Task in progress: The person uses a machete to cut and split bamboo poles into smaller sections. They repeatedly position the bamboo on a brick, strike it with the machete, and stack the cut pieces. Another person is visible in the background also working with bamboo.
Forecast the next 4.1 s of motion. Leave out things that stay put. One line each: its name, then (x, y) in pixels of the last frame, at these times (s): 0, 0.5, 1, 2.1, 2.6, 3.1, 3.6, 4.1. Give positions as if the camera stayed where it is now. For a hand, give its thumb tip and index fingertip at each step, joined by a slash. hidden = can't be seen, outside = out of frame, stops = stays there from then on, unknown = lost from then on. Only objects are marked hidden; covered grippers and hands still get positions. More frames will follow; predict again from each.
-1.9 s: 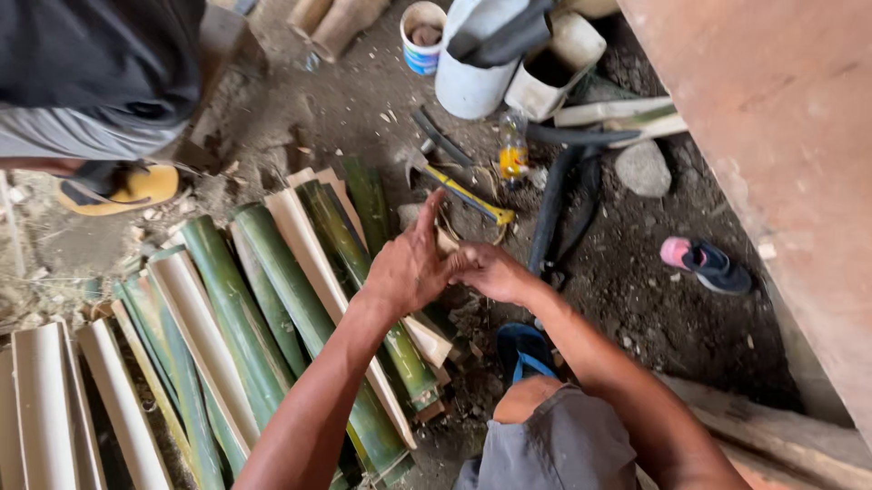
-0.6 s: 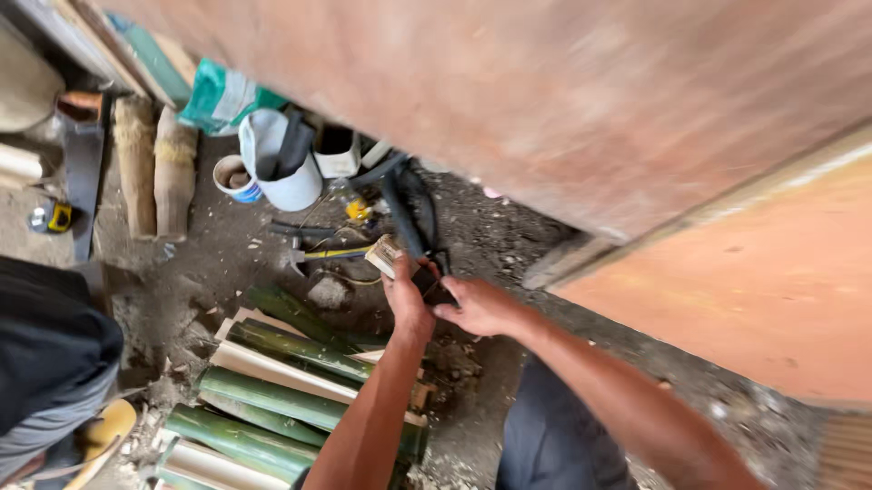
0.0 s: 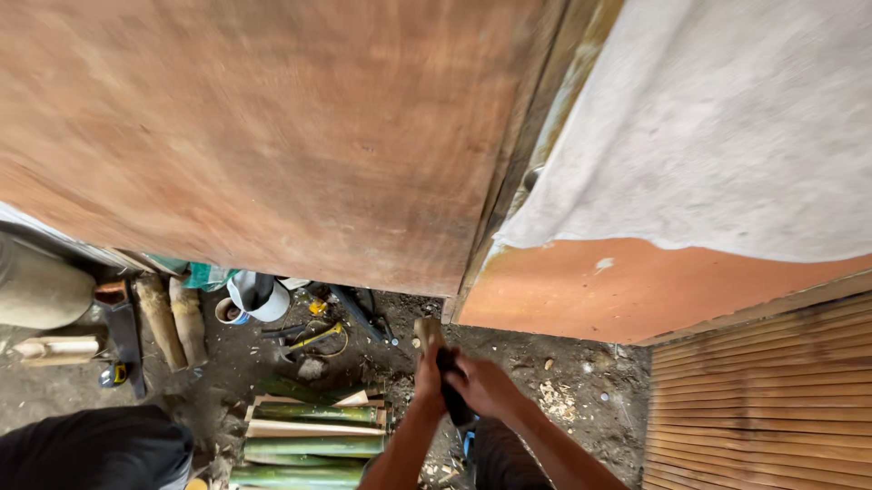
short bamboo tool with black wrapping: (444, 370) (469, 294) (469, 291) outside (488, 455) (513, 349) (513, 322) (504, 330)
orange door draped with a towel: (668, 204) (668, 204) (726, 186) outside (782, 487) stops
left hand: (429, 341)/(438, 346) (469, 271)/(464, 267) (471, 266)/(468, 268) outside/(475, 486) (505, 439)/(502, 440) (528, 353)/(514, 342) (523, 320)/(515, 318) (511, 327)/(507, 326)
right hand: (449, 377)/(458, 374) (552, 207)/(586, 175) (549, 202)/(527, 210) outside (540, 455)/(532, 458) (529, 342)/(525, 341) (536, 298)/(534, 295) (546, 278)/(543, 280)

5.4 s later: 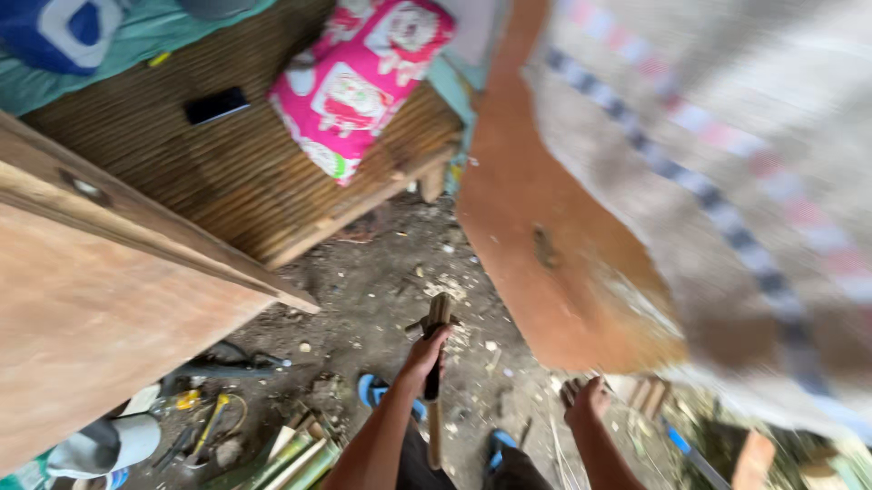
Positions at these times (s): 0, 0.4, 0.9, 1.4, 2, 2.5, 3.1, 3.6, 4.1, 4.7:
short bamboo tool with black wrapping: (436, 343) (533, 468) (507, 489) (463, 489) (301, 390) (307, 373) (484, 385) (778, 480) outside outside
orange door draped with a towel: (634, 204) (704, 219) (663, 225) (471, 203) (268, 81) (343, 89) (343, 89) (343, 89) hidden hidden
claw hammer with wooden handle: (435, 388) outside outside outside (290, 417) (294, 401) (451, 389) (705, 464) (849, 474) outside
left hand: (448, 327)/(442, 346) (554, 451)/(537, 453) (535, 475)/(522, 438) (496, 480)/(484, 467) (344, 372)/(343, 375) (350, 339)/(342, 358) (506, 394)/(498, 386) (747, 489)/(759, 439) outside outside
right hand: (602, 370)/(590, 368) (728, 381)/(719, 373) (656, 415)/(639, 396) (519, 406)/(539, 368) (235, 252)/(252, 255) (188, 269)/(222, 222) (520, 363)/(511, 365) (753, 486)/(706, 453) outside/(851, 458) outside

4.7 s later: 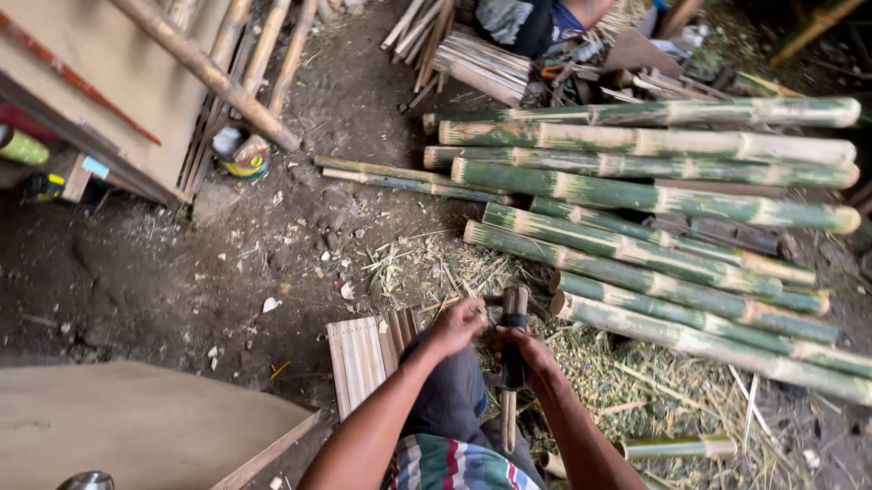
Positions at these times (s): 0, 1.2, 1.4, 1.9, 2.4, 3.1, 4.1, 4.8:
short bamboo tool with black wrapping: (514, 340) (396, 211) (402, 222) (414, 242) stops
claw hammer with wooden handle: (510, 374) (408, 217) (416, 225) (434, 247) stops
pair of thin bamboo poles: (436, 184) (436, 184) (436, 184) (425, 190) (421, 193) (366, 165) (556, 224) (621, 237)
left hand: (481, 316)/(481, 303) (373, 195)/(370, 196) (383, 192)/(380, 180) (392, 195)/(405, 165) (383, 192)/(395, 164) (288, 168)/(298, 129) (471, 207)/(494, 185) (527, 202)/(529, 196)
right hand: (504, 326)/(500, 331) (404, 223)/(400, 204) (408, 228)/(400, 215) (419, 246)/(416, 233) (454, 191)/(446, 186) (358, 165)/(351, 156) (547, 221)/(538, 211) (572, 234)/(563, 217)

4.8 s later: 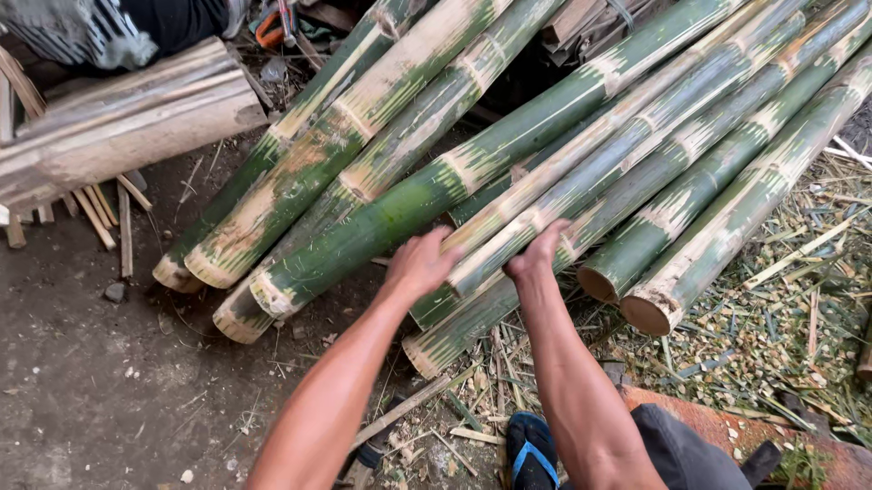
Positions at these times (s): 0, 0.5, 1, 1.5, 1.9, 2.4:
pair of thin bamboo poles: (620, 147) (633, 124) stops
left hand: (458, 251)/(447, 233) (416, 255)/(415, 250) (426, 367)/(427, 355) outside outside outside
right hand: (563, 217)/(515, 204) (429, 244)/(423, 247) (455, 325)/(448, 336) outside outside outside

